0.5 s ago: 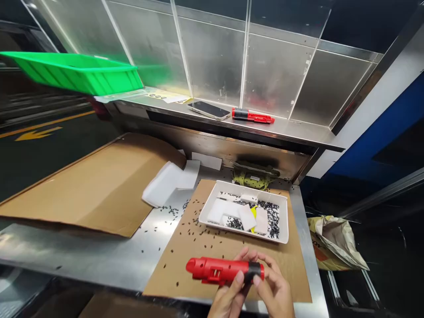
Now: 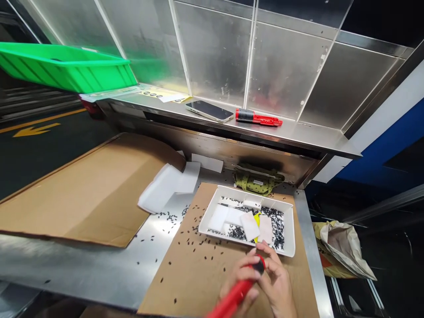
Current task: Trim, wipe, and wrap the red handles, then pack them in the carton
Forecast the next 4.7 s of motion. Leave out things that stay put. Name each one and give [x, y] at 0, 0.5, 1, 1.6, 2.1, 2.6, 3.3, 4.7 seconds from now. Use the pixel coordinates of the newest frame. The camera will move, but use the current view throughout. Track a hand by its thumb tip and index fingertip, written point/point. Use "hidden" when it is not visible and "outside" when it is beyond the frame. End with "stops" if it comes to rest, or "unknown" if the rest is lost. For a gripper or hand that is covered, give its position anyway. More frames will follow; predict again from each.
red handle with black grip: [235, 294] [220, 251] [225, 252] [226, 261] [227, 263] [228, 264] [221, 256] [227, 266]
left hand: [253, 287]/[255, 278] [225, 250]/[232, 240] [230, 254]/[236, 241] [242, 264]/[247, 244] [243, 268]/[251, 252] [248, 269]/[254, 252] [234, 255]/[239, 243] [247, 270]/[256, 251]
right hand: [254, 272]/[250, 270] [252, 261]/[250, 255] [249, 263]/[245, 254] [254, 266]/[249, 268] [254, 270]/[247, 264] [256, 270]/[252, 266] [259, 266]/[255, 259] [257, 271]/[255, 274]

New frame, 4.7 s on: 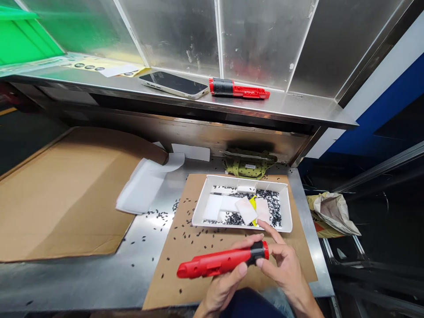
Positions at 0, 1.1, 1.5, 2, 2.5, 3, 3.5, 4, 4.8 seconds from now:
red handle with black grip: [223, 261] [219, 253] [222, 248] [218, 238] [221, 248] [216, 251] [221, 250] [217, 249] [220, 248]
left hand: [245, 262]/[253, 239] [232, 249]/[239, 239] [225, 244]/[236, 234] [202, 236]/[228, 225] [217, 243]/[232, 231] [223, 252]/[223, 236] [226, 253]/[230, 229] [224, 255]/[228, 226] [226, 256]/[232, 225]
right hand: [256, 258]/[254, 261] [257, 256]/[253, 249] [277, 249]/[276, 276] [260, 255]/[256, 256] [259, 257]/[253, 258] [241, 266]/[234, 259] [242, 265]/[235, 266] [239, 268]/[237, 251] [241, 264]/[238, 252]

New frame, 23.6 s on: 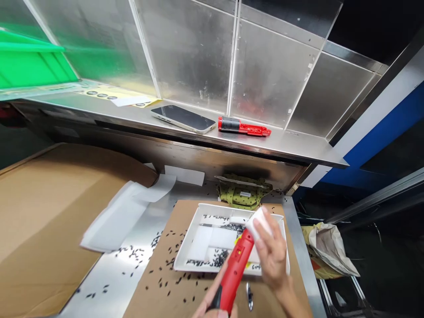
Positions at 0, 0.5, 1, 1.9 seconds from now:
white square wiping pad: [258, 224] [261, 240] [295, 295] [290, 290]
right hand: [255, 253]/[246, 237] [262, 255]/[249, 243] [293, 308]/[287, 291] [292, 305]/[283, 288]

